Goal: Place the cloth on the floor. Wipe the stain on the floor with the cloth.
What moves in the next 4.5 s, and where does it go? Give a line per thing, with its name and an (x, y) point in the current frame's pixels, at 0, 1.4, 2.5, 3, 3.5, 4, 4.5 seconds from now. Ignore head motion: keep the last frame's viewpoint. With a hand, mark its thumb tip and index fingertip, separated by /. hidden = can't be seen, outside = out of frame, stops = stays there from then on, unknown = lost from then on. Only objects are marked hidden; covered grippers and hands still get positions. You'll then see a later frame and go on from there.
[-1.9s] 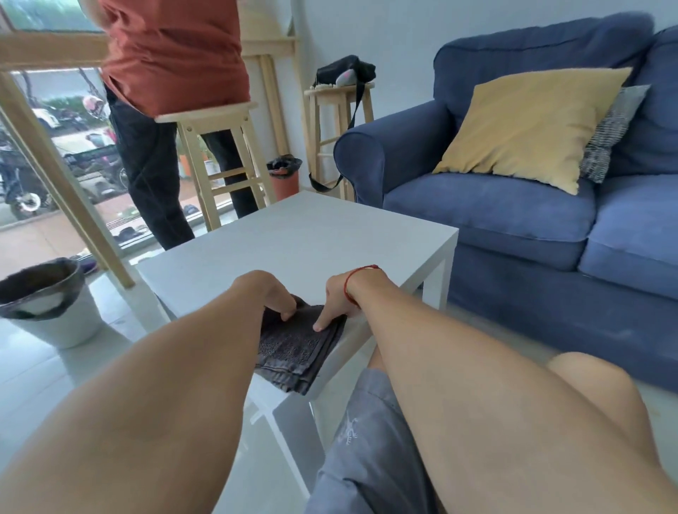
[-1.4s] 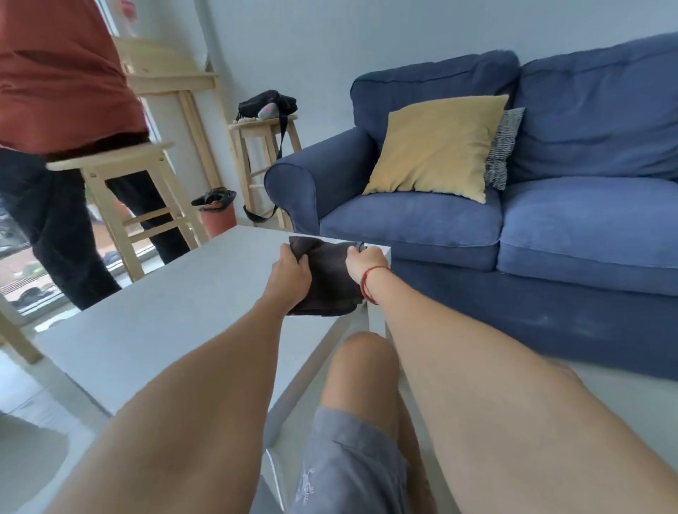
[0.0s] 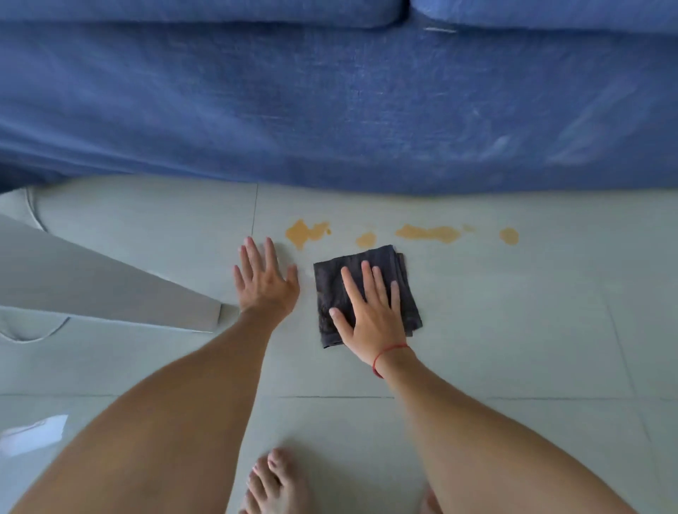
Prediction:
dark gray folded cloth: (366, 296) (329, 255) (394, 288) (455, 264) (449, 298) (417, 255) (526, 306)
left hand: (291, 263)/(263, 237) (269, 270)/(257, 242) (304, 258)/(292, 228) (344, 266)/(337, 238) (344, 265)/(337, 237) (343, 267)/(337, 237) (410, 262)/(395, 229)
right hand: (336, 309)/(347, 270) (296, 268)/(288, 245) (365, 294)/(362, 267) (422, 248)/(430, 224) (425, 297)/(422, 272) (381, 245)/(388, 218) (493, 290)/(517, 269)

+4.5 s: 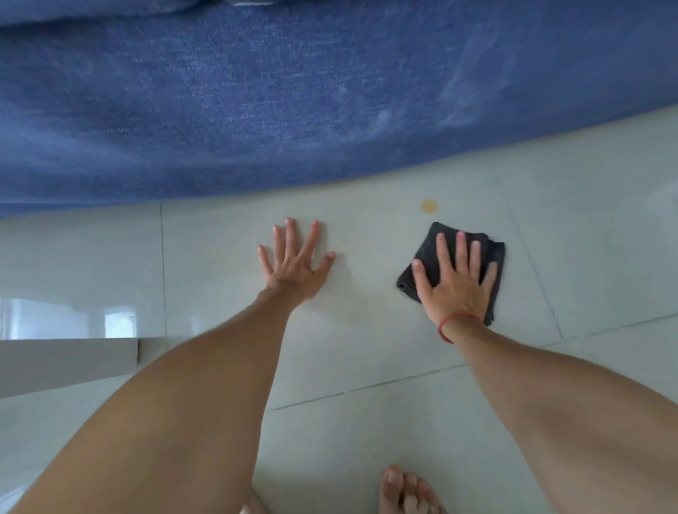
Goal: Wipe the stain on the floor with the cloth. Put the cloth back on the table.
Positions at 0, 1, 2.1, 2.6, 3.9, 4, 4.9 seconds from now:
dark gray folded cloth: (456, 272) (391, 291) (360, 266) (312, 266) (440, 281) (433, 274) (309, 257)
left hand: (333, 253)/(315, 221) (236, 280)/(217, 253) (193, 293)/(178, 267) (189, 295)/(174, 267) (232, 283)/(210, 255) (234, 283)/(213, 255) (298, 248)/(260, 247)
right hand: (420, 264)/(442, 238) (364, 289)/(362, 262) (325, 256)/(342, 229) (285, 273)/(284, 247) (412, 267)/(427, 242) (398, 259)/(413, 233) (322, 242)/(351, 243)

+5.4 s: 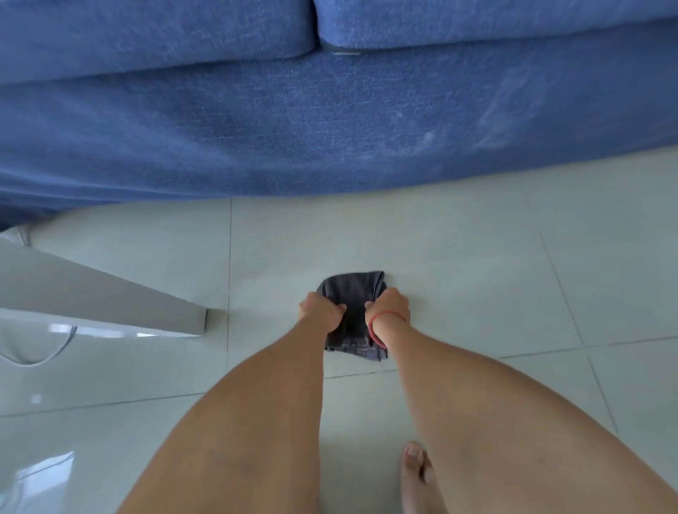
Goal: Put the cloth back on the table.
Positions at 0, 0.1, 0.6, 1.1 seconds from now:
dark gray folded cloth: (355, 314) (355, 319) (308, 192) hidden
left hand: (346, 303)/(319, 308) (344, 305)/(326, 316) (221, 123)/(212, 134) unknown
right hand: (371, 304)/(382, 301) (374, 308)/(386, 301) (383, 107)/(406, 108) unknown

